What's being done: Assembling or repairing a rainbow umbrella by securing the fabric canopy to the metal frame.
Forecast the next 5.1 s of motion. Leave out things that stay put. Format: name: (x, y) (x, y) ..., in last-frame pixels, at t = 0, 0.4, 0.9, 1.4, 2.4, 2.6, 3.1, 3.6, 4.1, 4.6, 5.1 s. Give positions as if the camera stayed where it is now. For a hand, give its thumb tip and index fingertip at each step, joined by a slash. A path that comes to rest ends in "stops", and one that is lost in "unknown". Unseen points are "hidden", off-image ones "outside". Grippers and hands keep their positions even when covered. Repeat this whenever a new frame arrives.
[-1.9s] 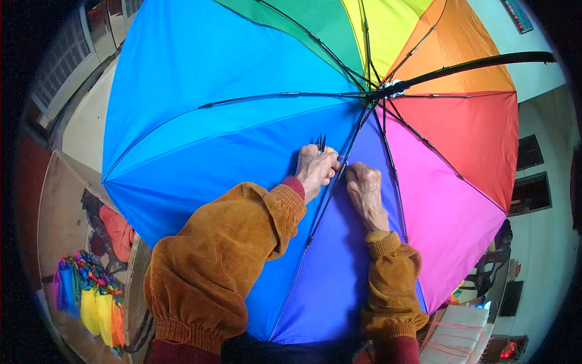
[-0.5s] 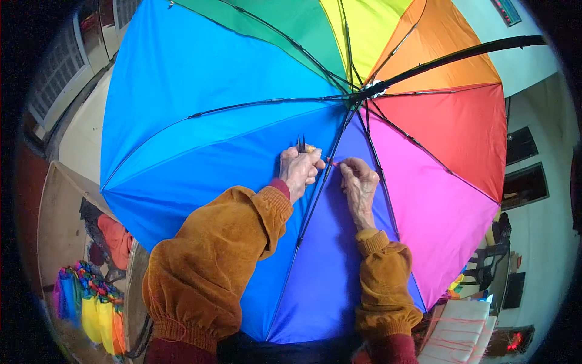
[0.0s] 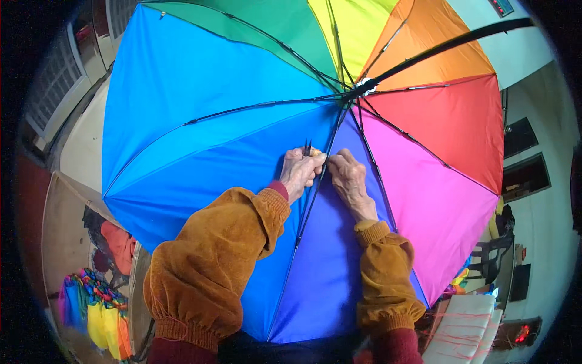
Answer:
small black thread snips: (306, 150) (312, 157) (308, 155) (305, 154) (311, 162) (310, 162) (308, 154) (304, 146) (303, 144) (303, 146) (308, 147)
sewing needle with pink thread: (327, 157) (363, 155) (341, 162) (327, 165) hidden hidden (330, 109) (336, 152) (329, 156) (326, 156) (322, 154)
left hand: (323, 156)/(319, 161) (329, 169)/(318, 169) (324, 165)/(318, 170) (320, 162)/(315, 172) (323, 169)/(317, 167) (327, 167)/(319, 173) (328, 151)/(322, 155) (321, 152)/(317, 158) (322, 150)/(315, 159) (321, 155)/(318, 157) (321, 157)/(315, 160)
right hand: (332, 162)/(333, 162) (368, 156)/(366, 158) (349, 169)/(349, 171) (335, 172)/(333, 172) (318, 142)/(325, 140) (325, 120)/(329, 129) (336, 105)/(332, 113) (345, 142)/(340, 143) (337, 171)/(339, 169) (336, 165)/(338, 166) (329, 156)/(326, 156)

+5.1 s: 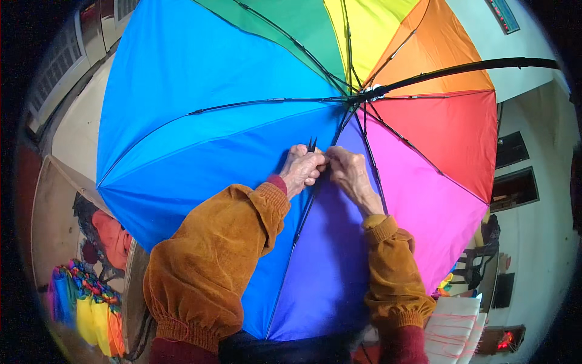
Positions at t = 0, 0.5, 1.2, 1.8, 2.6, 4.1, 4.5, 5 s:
small black thread snips: (312, 147) hidden hidden (311, 144) (311, 145) hidden (323, 158) (318, 158)
sewing needle with pink thread: (326, 155) (336, 136) (353, 106) (330, 158) (328, 161) (332, 106) (317, 113) hidden
left hand: (324, 158)/(318, 160) (319, 160)/(314, 160) (315, 167)/(319, 165) (326, 153)/(319, 158) (326, 157)/(322, 160) (321, 161)/(316, 161) stops
right hand: (333, 157)/(329, 157) (352, 127)/(352, 132) (351, 111)/(348, 119) (340, 161)/(339, 159) (337, 169)/(337, 171) (336, 110)/(330, 113) (328, 119)/(318, 115) (333, 128)/(322, 126)

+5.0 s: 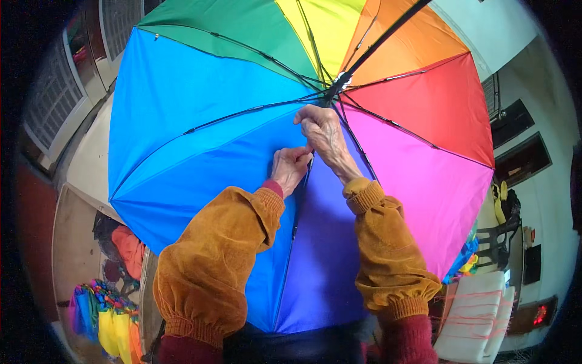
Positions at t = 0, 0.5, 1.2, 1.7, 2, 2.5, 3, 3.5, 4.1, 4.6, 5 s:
rainbow umbrella: (327, 98) (329, 98) (334, 89) (332, 102) (332, 102) (346, 95) (341, 97) (349, 98) (344, 97) stops
small black thread snips: (306, 155) (305, 154) (298, 193) (292, 223) (287, 217) (289, 201) (280, 219) (285, 223) (287, 202) (284, 206) (285, 206)
sewing needle with pink thread: hidden hidden hidden (397, 171) (389, 169) (337, 196) (310, 205) (307, 206) (306, 202) (303, 206) (305, 207)
left hand: (308, 155)/(304, 160) (308, 157)/(308, 156) (307, 154)/(301, 162) (295, 229)/(285, 224) (294, 222)/(287, 222) (300, 205)/(300, 208) (294, 206)/(295, 208) (300, 203)/(300, 207) (299, 199)/(296, 204) stops
right hand: (308, 123)/(298, 123) (310, 121)/(301, 121) (318, 111)/(308, 108) (398, 172)/(393, 173) (394, 168)/(388, 169) (344, 196)/(341, 200) (318, 212)/(318, 212) (315, 214)/(315, 215) (316, 197)/(318, 203) (316, 199)/(319, 208) (316, 199)/(318, 212)

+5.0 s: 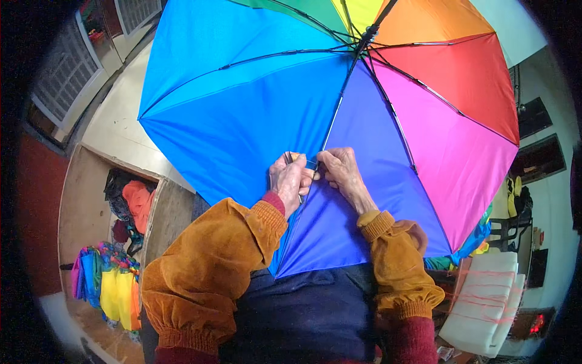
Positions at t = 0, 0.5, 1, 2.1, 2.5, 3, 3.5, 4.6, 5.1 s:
small black thread snips: (290, 160) (294, 157) (297, 195) (295, 156) (294, 157) (293, 157) (290, 156) hidden hidden
sewing needle with pink thread: (312, 163) (318, 163) (342, 153) (316, 162) (314, 162) (314, 165) (314, 164) (317, 164) (318, 163)
right hand: (324, 155)/(325, 170) (327, 162)/(328, 171) (349, 166)/(349, 165) (321, 164)/(320, 164) (322, 155)/(327, 166) stops

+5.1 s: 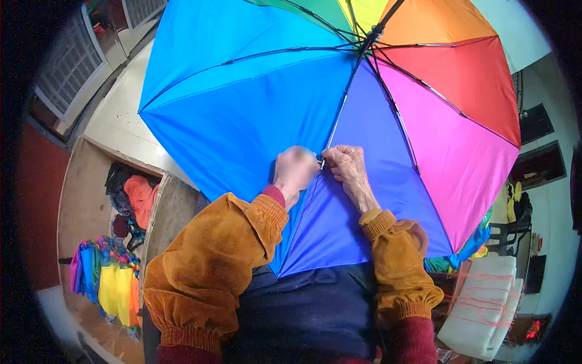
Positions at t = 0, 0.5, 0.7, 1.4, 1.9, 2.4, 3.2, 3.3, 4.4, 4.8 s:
sewing needle with pink thread: (321, 160) (320, 157) (319, 157) (320, 160) (319, 162) (319, 158) (321, 141) (322, 140) (326, 143) (335, 149)
right hand: (328, 152)/(329, 162) (327, 152)/(328, 162) (325, 160)/(325, 163) (328, 163)/(327, 161) (323, 176)/(322, 174) (325, 162)/(327, 162) (331, 147)/(326, 153) (330, 147)/(326, 154) (332, 148)/(332, 154) (337, 148)/(336, 156)

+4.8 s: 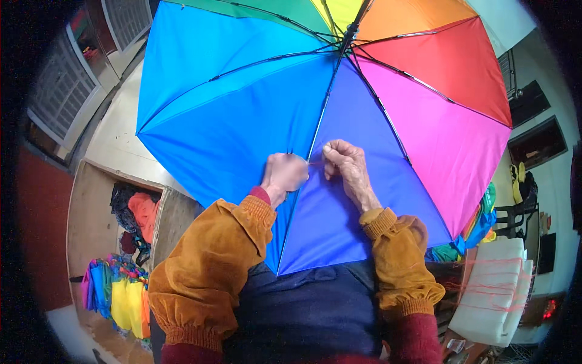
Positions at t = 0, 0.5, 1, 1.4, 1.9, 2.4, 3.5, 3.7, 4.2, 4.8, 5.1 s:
small black thread snips: (289, 156) (282, 175) (283, 176) (285, 173) (287, 176) (288, 198) (288, 205) (287, 205) (283, 182) (288, 204) (290, 205)
sewing needle with pink thread: (323, 150) (314, 163) (308, 166) (309, 162) (306, 164) (303, 164) (302, 167) (303, 166) (305, 165) (309, 165) (310, 164)
left hand: (306, 165)/(302, 167) (298, 160)/(299, 164) (300, 159)/(300, 163) (303, 154)/(303, 160) (294, 151)/(294, 156) (293, 158)/(291, 163) (291, 164)/(289, 170) (292, 164)/(289, 170) (299, 163)/(295, 169) stops
right hand: (325, 149)/(325, 157) (321, 165)/(324, 165) (319, 174)/(319, 173) (320, 168)/(320, 168) (309, 167)/(310, 174) (311, 165)/(313, 171) (311, 164)/(313, 171) (312, 164)/(312, 171) (312, 162)/(313, 170) (314, 163)/(315, 169) (317, 164)/(316, 170)

